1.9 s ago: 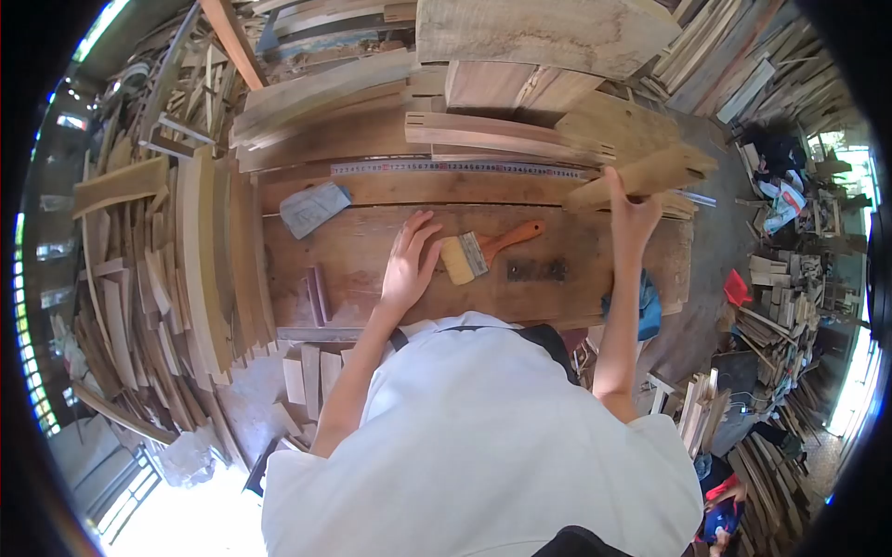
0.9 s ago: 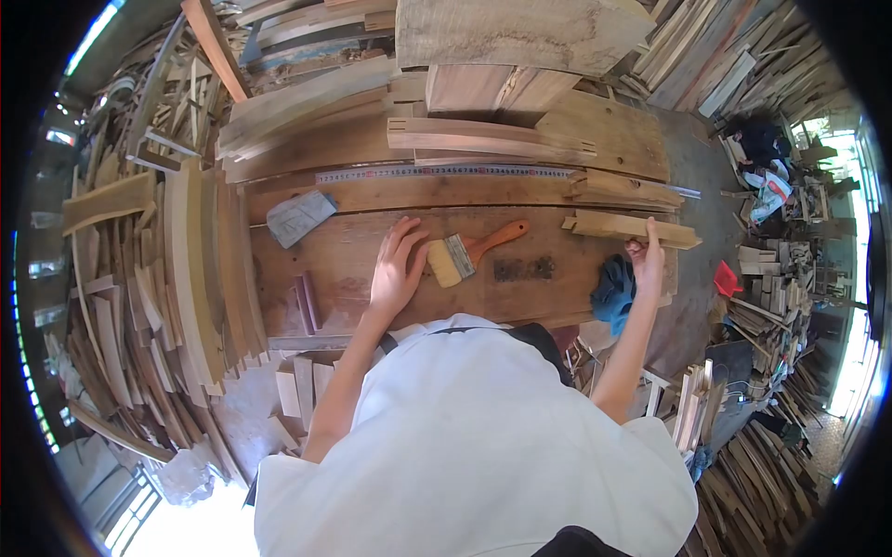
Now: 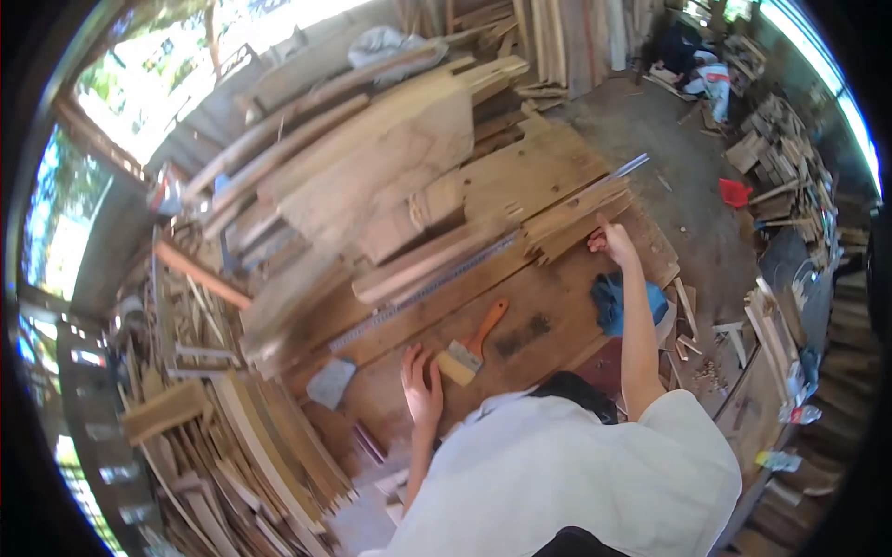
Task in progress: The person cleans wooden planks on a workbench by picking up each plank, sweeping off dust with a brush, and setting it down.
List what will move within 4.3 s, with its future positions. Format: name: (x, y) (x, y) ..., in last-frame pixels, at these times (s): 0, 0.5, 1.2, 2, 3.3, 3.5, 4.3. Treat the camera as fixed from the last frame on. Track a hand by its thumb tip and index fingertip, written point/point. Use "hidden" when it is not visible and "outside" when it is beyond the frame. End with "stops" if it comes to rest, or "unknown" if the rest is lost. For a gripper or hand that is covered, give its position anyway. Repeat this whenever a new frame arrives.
narrow yellowish wooden plank: (258, 453) (258, 453) (258, 453) (258, 453) (242, 422) (252, 405) (440, 341)
left hand: (433, 365)/(428, 354) (428, 356)/(422, 346) (425, 345)/(419, 336) (420, 346)/(415, 336) (275, 455)/(248, 454) (287, 436)/(255, 431) (454, 351)/(434, 330)
right hand: (599, 211)/(591, 235) (614, 226)/(609, 222) stops

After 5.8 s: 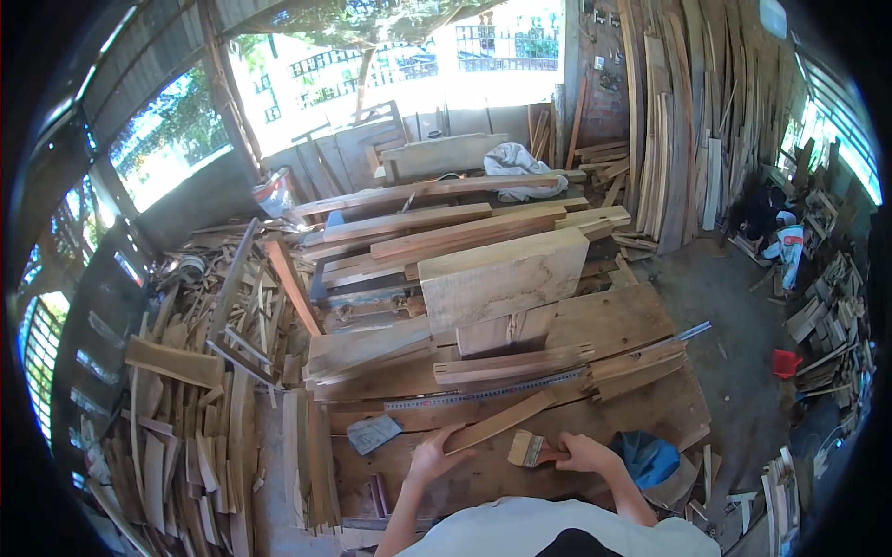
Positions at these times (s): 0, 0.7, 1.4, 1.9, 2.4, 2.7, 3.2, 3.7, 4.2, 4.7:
paintbrush with orange handle: (542, 453) (514, 445) (454, 446) (539, 413) (538, 405) (455, 447) (509, 423) (548, 401) (445, 452) (549, 403)
left hand: (471, 450)/(461, 425) (475, 450)/(469, 432) (455, 455)/(431, 425) (461, 458)/(418, 414) stops
right hand: (557, 465)/(563, 450) (527, 464)/(520, 434) (473, 436)/(467, 431) (573, 392)/(569, 396) (524, 422)/(526, 417) (447, 471)/(449, 461) (534, 406)/(532, 406) (532, 416)/(534, 408) (459, 456)/(458, 444) (567, 387)/(568, 386)

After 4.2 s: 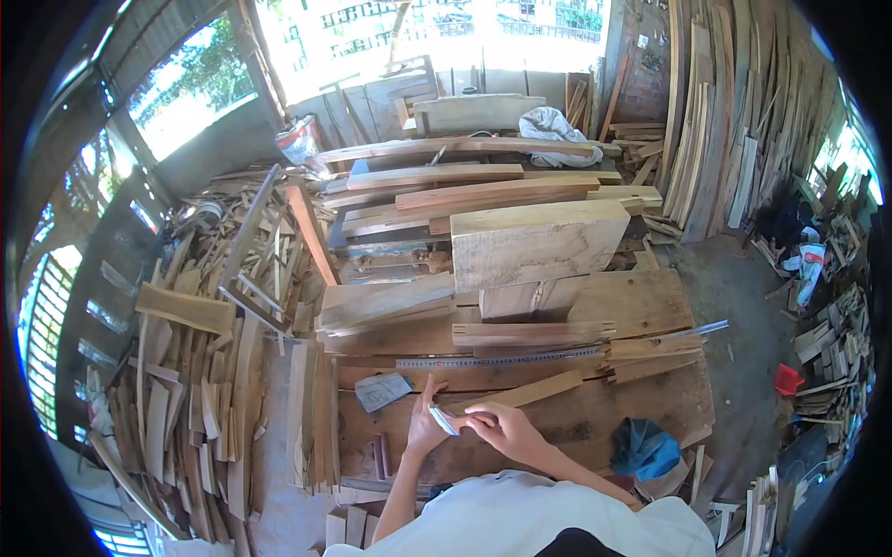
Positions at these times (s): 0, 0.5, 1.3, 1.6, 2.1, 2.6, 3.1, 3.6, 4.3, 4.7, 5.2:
paintbrush with orange handle: (457, 421) (566, 380) (460, 417) (521, 392) (551, 385) (464, 412) (577, 373) (583, 364) (584, 361) (572, 364) (466, 416)
right hand: (471, 426)/(471, 413) (587, 365)/(588, 364) (475, 421)/(474, 407) (547, 376)/(547, 376) (523, 403)/(525, 391) (482, 412)/(480, 398) (598, 357)/(597, 359) (601, 352)/(602, 351) (600, 353)/(603, 350) (577, 364)/(582, 358) (472, 422)/(472, 412)

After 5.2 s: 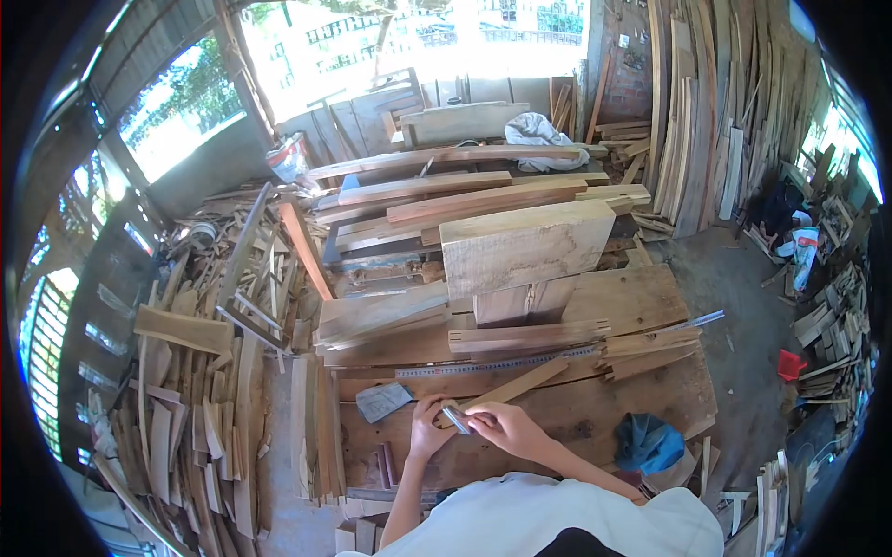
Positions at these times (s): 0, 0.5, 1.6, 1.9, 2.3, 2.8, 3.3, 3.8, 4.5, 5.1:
paintbrush with orange handle: (466, 419) (502, 402) (470, 419) (556, 374) (550, 375) (466, 416) (586, 354) (472, 410) (566, 363) (457, 423)
left hand: (461, 423)/(450, 406) (465, 422)/(441, 388) stops
right hand: (472, 425)/(471, 415) (534, 385)/(529, 386) (492, 412)/(487, 403) (577, 358)/(576, 360) (529, 398)/(533, 388) (486, 405)/(483, 400) (578, 358)/(579, 352) (468, 433)/(464, 415) (572, 357)/(576, 352) (470, 432)/(469, 415)

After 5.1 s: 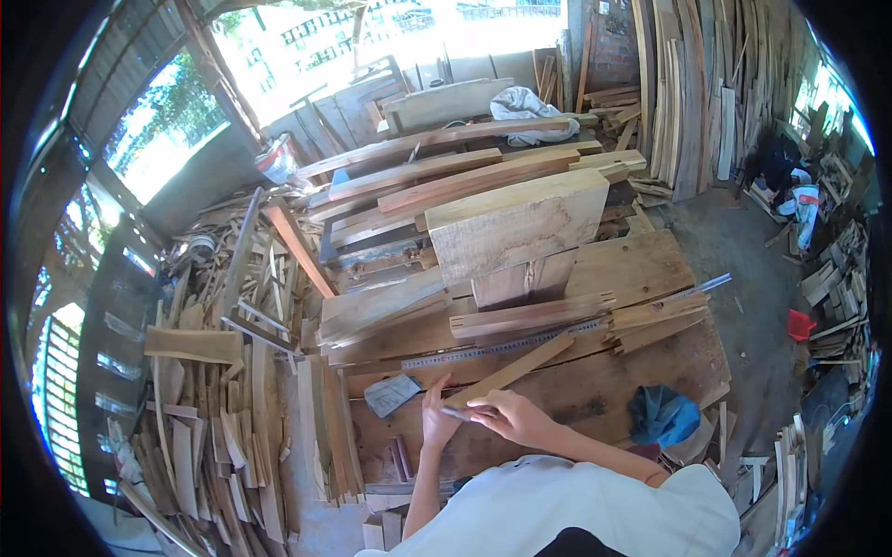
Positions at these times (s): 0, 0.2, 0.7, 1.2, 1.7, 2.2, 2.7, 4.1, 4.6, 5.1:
paintbrush with orange handle: (464, 414) (472, 407) (586, 338) (477, 396) (527, 364) (572, 338) (574, 335) (586, 333) (462, 408) (516, 374)
left hand: (472, 405)/(450, 376) (471, 405)/(445, 374) (475, 404)/(448, 374) (473, 405)/(447, 374) (475, 405)/(455, 386) (475, 408)/(460, 398) (466, 396)/(447, 382) (478, 408)/(431, 367) (478, 407)/(429, 368) (480, 409)/(416, 370)
right hand: (478, 421)/(476, 404) (489, 400)/(486, 390) (594, 336)/(597, 330) (475, 424)/(473, 412) (550, 352)/(546, 348) (592, 329)/(591, 327) (591, 331)/(590, 326) (591, 331)/(592, 328) (478, 422)/(467, 409) (540, 365)/(536, 357)

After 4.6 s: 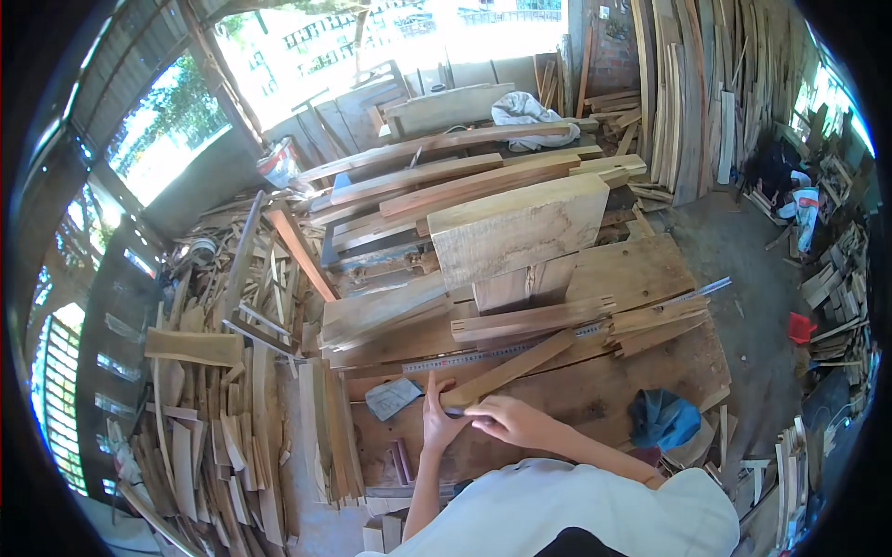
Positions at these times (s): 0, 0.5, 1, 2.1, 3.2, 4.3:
paintbrush with orange handle: (463, 411) (517, 378) (557, 347) (580, 338) (477, 392) (507, 378)
left hand: (478, 410)/(430, 371) (481, 412)/(416, 373) (480, 411)/(428, 371) (470, 403)/(456, 388) (445, 396)/(448, 386) (435, 393)/(447, 387)
right hand: (478, 425)/(467, 413) (540, 368)/(536, 361) (547, 368)/(546, 355) (578, 352)/(575, 342) (483, 415)/(475, 403) (500, 413)/(494, 398)

